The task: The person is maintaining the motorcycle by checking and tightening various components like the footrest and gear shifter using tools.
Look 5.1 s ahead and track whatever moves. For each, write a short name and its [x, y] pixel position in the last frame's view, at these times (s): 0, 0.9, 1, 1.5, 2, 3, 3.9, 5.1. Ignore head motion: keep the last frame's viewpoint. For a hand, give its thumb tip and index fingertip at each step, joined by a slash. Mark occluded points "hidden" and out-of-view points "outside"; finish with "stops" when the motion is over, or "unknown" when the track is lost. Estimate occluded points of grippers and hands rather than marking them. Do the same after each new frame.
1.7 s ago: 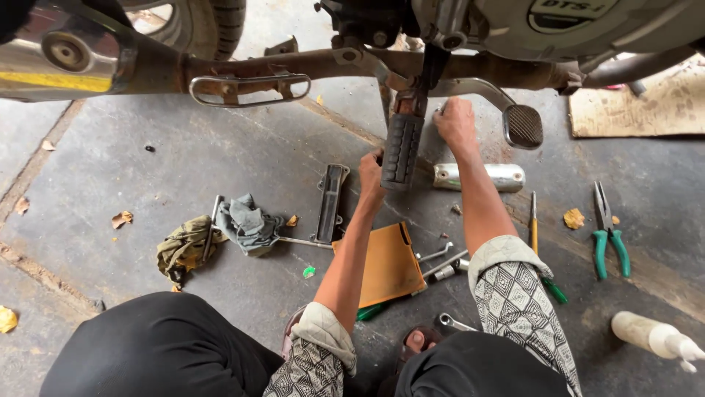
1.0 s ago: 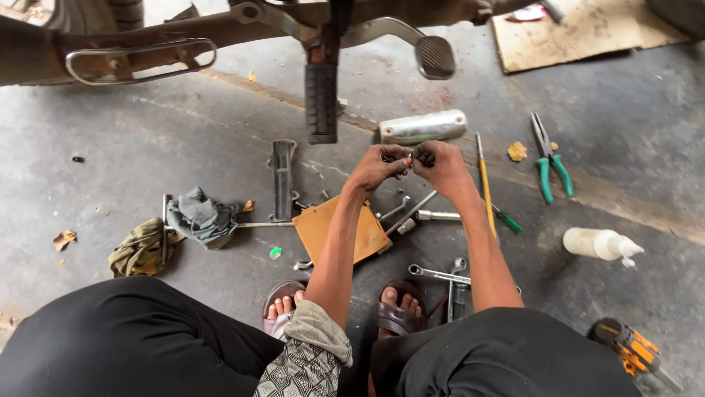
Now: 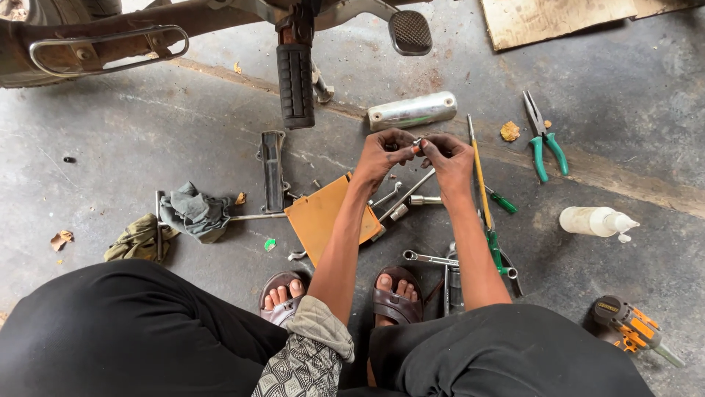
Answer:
small metal screw: [418, 141] [421, 118] [421, 122] [419, 123] [419, 127] [419, 140] [423, 142] [441, 154]
left hand: [416, 148]/[415, 142] [415, 130]/[419, 114] [417, 131]/[420, 115] [415, 134]/[418, 123] [412, 135]/[416, 123] [409, 133]/[409, 128] [420, 140]/[422, 140] [405, 158]/[410, 154]
right hand: [422, 144]/[421, 141] [432, 118]/[432, 109] [429, 119]/[430, 111] [427, 124]/[429, 113] [425, 127]/[426, 116] [424, 146]/[423, 136] [425, 146]/[428, 137] [440, 155]/[443, 150]

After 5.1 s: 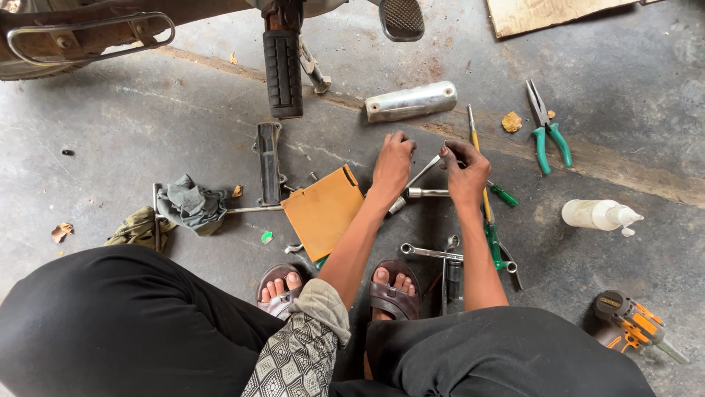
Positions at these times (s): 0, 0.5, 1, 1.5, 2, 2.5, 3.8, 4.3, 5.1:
chrome exhaust heat shield: [411, 101] [407, 96] [421, 95] [443, 61] [446, 67] [435, 87] outside outside outside
small metal screw: [444, 147] [456, 141] [469, 143] hidden hidden hidden hidden hidden outside
left hand: [408, 151]/[413, 147] [398, 115]/[387, 79] [397, 127]/[400, 84] [412, 78]/[423, 46] [424, 96]/[425, 63] [431, 77]/[440, 106] [392, 25]/[384, 5] outside outside
right hand: [443, 148]/[446, 143] [453, 147]/[456, 141] [469, 148]/[469, 140] [481, 88]/[464, 85] [480, 81]/[483, 69] [448, 106]/[457, 92] [463, 14]/[455, 18] [460, 27]/[460, 20] [451, 2]/outside

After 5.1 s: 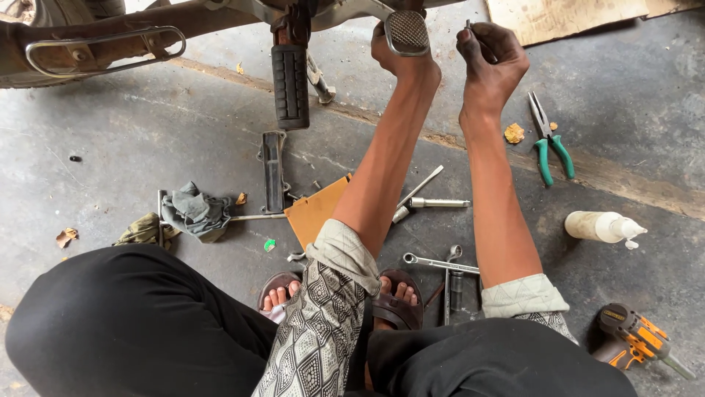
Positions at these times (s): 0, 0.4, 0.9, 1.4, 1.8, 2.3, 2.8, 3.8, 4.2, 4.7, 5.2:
small metal screw: [468, 24] [463, 6] hidden hidden hidden hidden hidden hidden hidden hidden hidden
left hand: [396, 13]/[398, 7] [394, 18]/[399, 10] [396, 18]/[399, 13] [395, 20]/[399, 15] [396, 19]/[400, 15] [395, 20]/[400, 14] [397, 21]/[401, 18] [402, 21]/[401, 20] [403, 21]/[402, 19] [437, 22]/[396, 9] [447, 24]/[407, 16]
right hand: [463, 30]/[472, 23] [458, 11]/[468, 3] [463, 8]/outside [466, 4]/[466, 7] [467, 10]/[466, 6] [471, 4]/[461, 23] [463, 4]/[462, 11] [467, 4]/[461, 16] [470, 4]/[462, 21] [469, 8]/[461, 20] [464, 13]/[461, 12]

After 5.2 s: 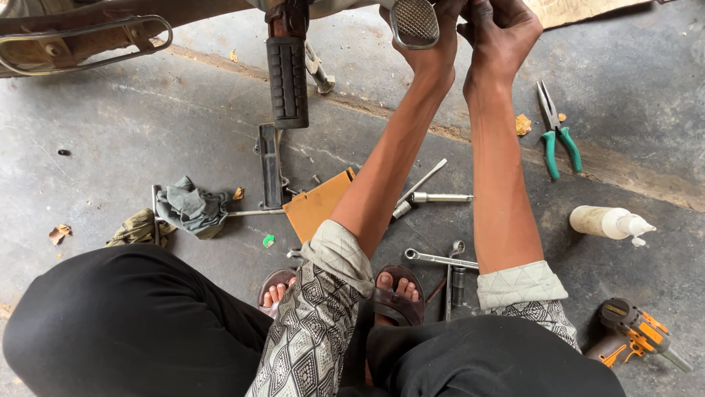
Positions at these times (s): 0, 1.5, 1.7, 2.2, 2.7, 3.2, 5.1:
long yellow screwdriver with green handle: hidden [491, 181] [491, 181] [491, 181] [491, 181] [498, 199] [508, 154]
left hand: [458, 3]/outside outside outside outside/[446, 9] [465, 28]/[458, 20] [493, 42]/[483, 35] [463, 7]/outside
right hand: outside outside/[486, 10] outside/[508, 17] [512, 246]/[516, 245] [507, 240]/[515, 234] [502, 239]/[507, 244] [495, 223]/[513, 208]

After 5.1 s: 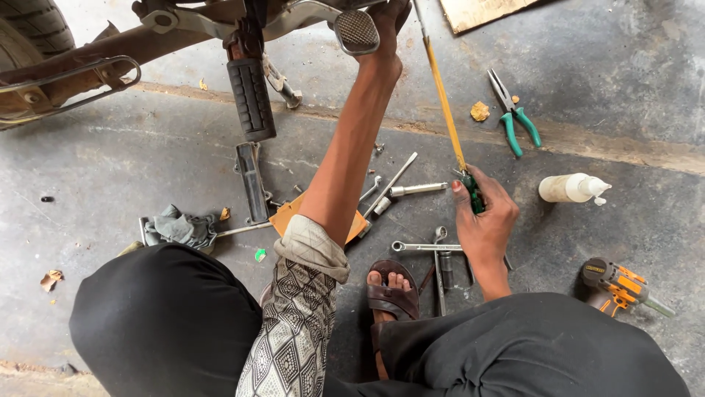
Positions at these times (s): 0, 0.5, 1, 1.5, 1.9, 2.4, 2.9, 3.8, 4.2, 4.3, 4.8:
chrome exhaust heat shield: [363, 3] outside outside outside outside outside outside outside outside outside outside
long yellow screwdriver with green handle: [447, 112] [445, 117] [444, 128] [462, 127] [463, 125] [471, 122] [470, 118] [464, 121] [459, 128] [460, 121] [468, 118]
left hand: outside outside outside [406, 4]/outside [402, 3]/outside [404, 0]/outside outside [415, 3]/outside stops
right hand: [453, 181]/[468, 165] [447, 186]/[464, 170] [451, 193]/[455, 194] [482, 188]/[479, 192] [483, 185]/[487, 192] [487, 184]/[497, 188] [491, 179]/[508, 184] [495, 178]/[482, 181] [494, 178]/[469, 187] [484, 181]/[462, 190] [498, 178]/[488, 185]

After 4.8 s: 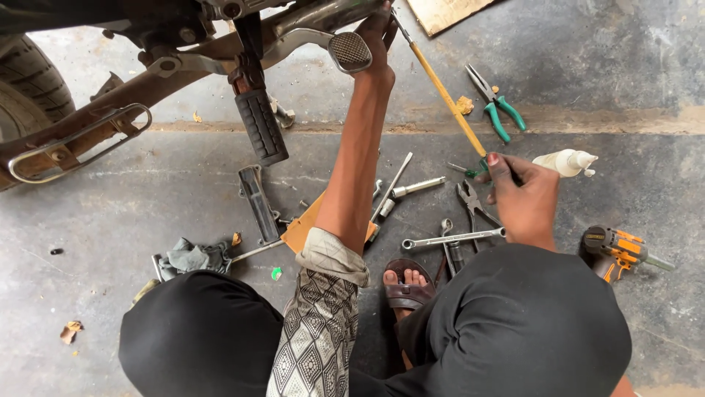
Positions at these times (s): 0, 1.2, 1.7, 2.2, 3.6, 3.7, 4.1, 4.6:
long yellow screwdriver with green handle: [454, 108] [452, 110] [452, 108] [449, 111] [453, 100] [458, 100] [460, 94] [455, 100]
left hand: [383, 7]/[384, 5] [386, 11]/[387, 7] [380, 12]/[381, 10] [380, 10]/[382, 8] [377, 5]/[377, 2] [375, 6]/[373, 0] [376, 7]/[370, 1] [373, 8]/[345, 7]
right hand: [489, 157]/[481, 165] [473, 167]/[493, 166] [480, 161]/[491, 164] [475, 165]/[472, 169] [489, 150]/[489, 161] [479, 153]/[499, 154] [479, 150]/[499, 150] [470, 153]/[479, 154]

